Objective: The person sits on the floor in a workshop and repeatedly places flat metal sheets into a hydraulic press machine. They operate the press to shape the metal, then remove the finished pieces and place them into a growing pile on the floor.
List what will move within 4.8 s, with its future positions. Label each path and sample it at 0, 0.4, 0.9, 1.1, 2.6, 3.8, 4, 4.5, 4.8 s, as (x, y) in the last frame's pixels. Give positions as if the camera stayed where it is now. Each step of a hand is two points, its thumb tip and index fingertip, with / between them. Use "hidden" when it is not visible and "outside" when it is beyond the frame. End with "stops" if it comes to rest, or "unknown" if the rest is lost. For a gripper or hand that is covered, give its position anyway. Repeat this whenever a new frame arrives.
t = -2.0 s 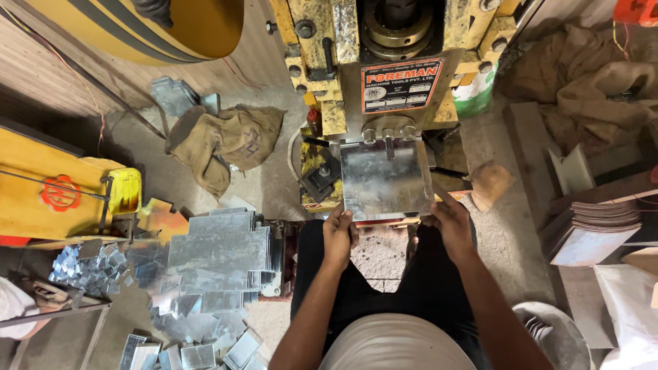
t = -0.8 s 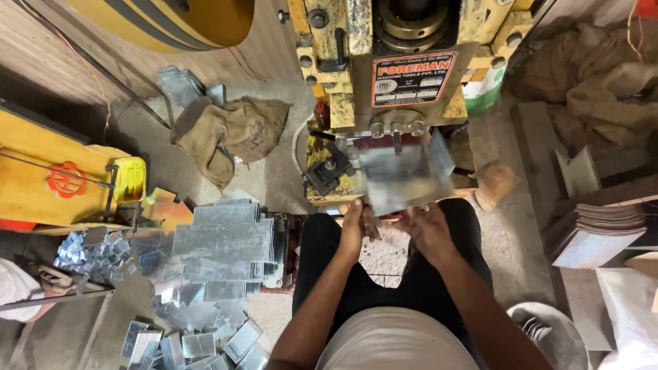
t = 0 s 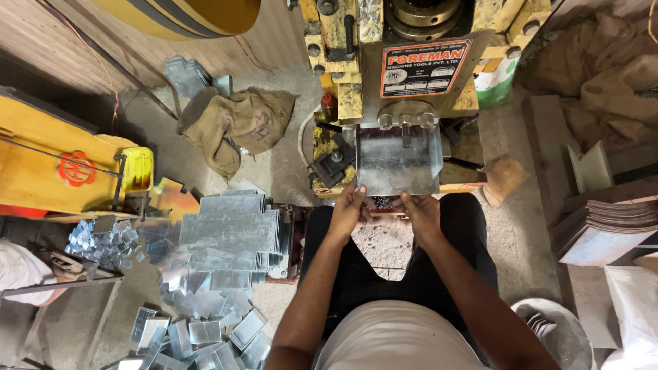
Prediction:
notched shiny metal sheet: (398, 161) (399, 161) (406, 153) (424, 201) (402, 142) (285, 243) outside hidden hidden
notched shiny metal sheet: (228, 232) (228, 232) (228, 232) (228, 232) (228, 232) (228, 232) (228, 232) (221, 236) (212, 250)
left hand: (364, 189)/(365, 185) (394, 239)/(396, 232) (406, 181)/(415, 193) (395, 205)/(404, 217) (369, 170)/(352, 163) (356, 231)/(342, 214) (329, 208)/(317, 197) (214, 244)/(187, 246) (187, 266)/(176, 271)
right hand: (403, 193)/(399, 197) (402, 197)/(398, 198) (445, 197)/(430, 196) (449, 199)/(443, 187) (425, 168)/(447, 146) (329, 250)/(343, 216) (302, 334)/(279, 316) (332, 271)/(318, 266) (369, 250)/(357, 249)

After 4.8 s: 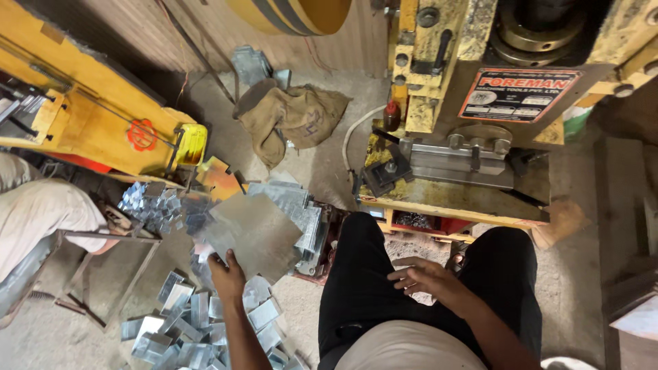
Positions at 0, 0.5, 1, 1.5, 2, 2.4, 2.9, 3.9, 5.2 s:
notched shiny metal sheet: (252, 236) (401, 232) (455, 197) (458, 196) (457, 198) (485, 180) (457, 190) (467, 175) (461, 183)
left hand: (227, 248)/(215, 251) (362, 223)/(359, 215) (415, 217)/(410, 208) (401, 200)/(416, 205) (392, 203)/(426, 220) (436, 212)/(473, 207) (412, 209)/(419, 209) (387, 197)/(417, 197) (428, 222)/(431, 217)
right hand: (410, 269)/(396, 265) (459, 281)/(459, 240) (502, 236)/(513, 214) (525, 221)/(507, 210) (526, 193)/(508, 187) (473, 248)/(454, 238) (504, 231)/(513, 209) (543, 203)/(514, 203) (465, 216)/(460, 214)

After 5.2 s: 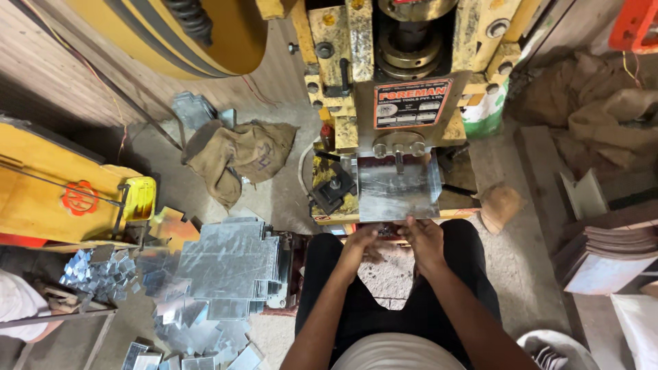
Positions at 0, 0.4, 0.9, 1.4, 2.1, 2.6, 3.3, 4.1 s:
notched shiny metal sheet: (398, 188) (400, 172) (404, 197) (398, 182) (397, 177) (395, 182) outside hidden
left hand: (376, 229)/(380, 224) (396, 219)/(394, 214) (397, 217)/(392, 234) (375, 223)/(352, 194) (363, 199)/(351, 190) (363, 208)/(355, 188) (328, 241)/(331, 234) (200, 274)/(178, 271)
right hand: (409, 217)/(405, 216) (416, 220)/(406, 221) (465, 213)/(435, 210) (410, 216)/(441, 187) (418, 197)/(439, 172) (433, 198)/(432, 183) (312, 336)/(304, 346) (395, 258)/(384, 259)

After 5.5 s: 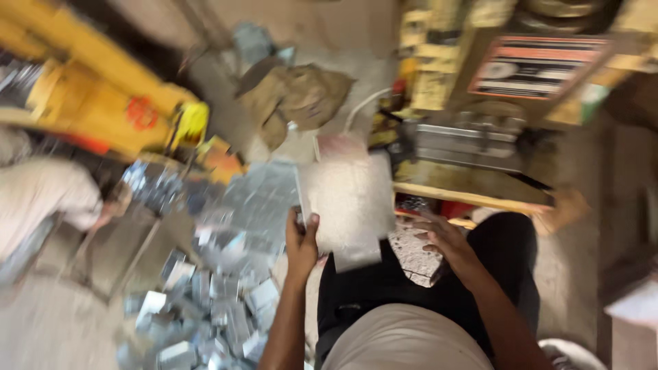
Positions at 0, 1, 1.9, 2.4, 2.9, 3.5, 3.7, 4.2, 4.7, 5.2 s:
notched shiny metal sheet: (345, 201) (453, 175) (473, 173) (453, 174) (452, 170) (465, 149) (456, 156) (450, 164) (448, 165) (457, 153)
left hand: (317, 216)/(313, 211) (404, 189)/(409, 188) (395, 182)/(425, 182) (414, 199)/(407, 180) (406, 188)/(413, 184) (384, 174)/(414, 174) (398, 170)/(430, 189) (413, 191)/(405, 172) (419, 222)/(429, 220) (463, 176)/(459, 184)
right hand: (430, 234)/(423, 217) (502, 203)/(499, 188) (503, 202)/(506, 185) (505, 212)/(517, 196) (500, 204)/(503, 186) (539, 161)/(495, 168) (517, 169)/(511, 166) (455, 201)/(449, 200) (457, 198)/(449, 202) (487, 196)/(465, 201)

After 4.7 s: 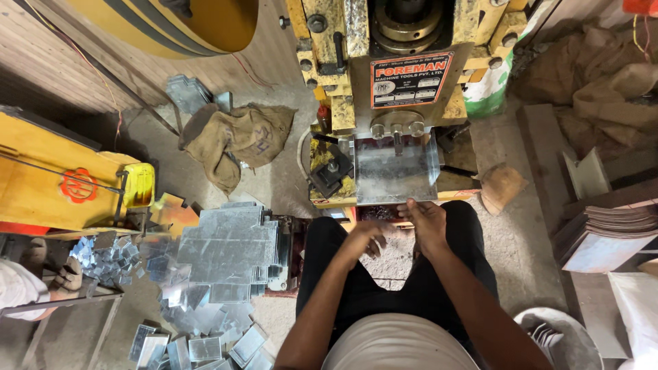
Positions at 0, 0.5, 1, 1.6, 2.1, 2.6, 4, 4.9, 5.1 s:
notched shiny metal sheet: (396, 171) (399, 159) (425, 214) (398, 160) (396, 156) (401, 160) hidden hidden hidden
notched shiny metal sheet: (226, 245) (226, 245) (226, 245) (226, 245) (226, 245) (226, 245) (222, 250) (236, 209) (295, 212)
left hand: (380, 230)/(390, 225) (407, 179)/(407, 187) (385, 216)/(395, 220) (367, 191)/(359, 170) (366, 181)/(350, 175) (381, 188)/(356, 158) (214, 254)/(190, 254) (227, 227)/(207, 218) (263, 227)/(242, 209)
right hand: (410, 200)/(405, 205) (435, 193)/(418, 201) (478, 184)/(442, 185) (418, 184)/(440, 152) (418, 179)/(445, 150) (423, 174)/(443, 149) (334, 268)/(322, 267) (391, 248)/(381, 247) (401, 251)/(390, 242)

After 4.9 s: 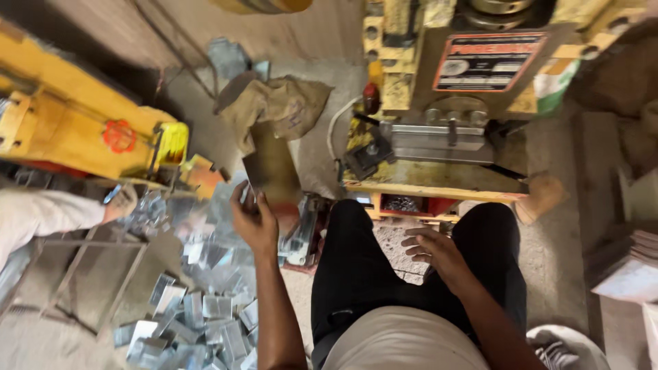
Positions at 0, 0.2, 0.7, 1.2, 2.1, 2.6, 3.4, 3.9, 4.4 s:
notched shiny metal sheet: (271, 177) (331, 187) (448, 181) (445, 169) (445, 161) (448, 161) (451, 163) (437, 174) (440, 173)
left hand: (257, 193)/(240, 182) (294, 198)/(275, 177) (398, 192)/(395, 181) (394, 186)/(399, 185) (398, 178)/(402, 179) (387, 163)/(398, 183) (385, 165)/(403, 179) (371, 170)/(389, 174) (383, 176)/(400, 183)
right hand: (419, 236)/(407, 233) (430, 240)/(418, 230) (480, 213)/(472, 203) (485, 193)/(486, 176) (491, 184)/(486, 177) (492, 180)/(493, 163) (494, 179)/(494, 165) (470, 193)/(477, 175) (475, 166)/(478, 159)

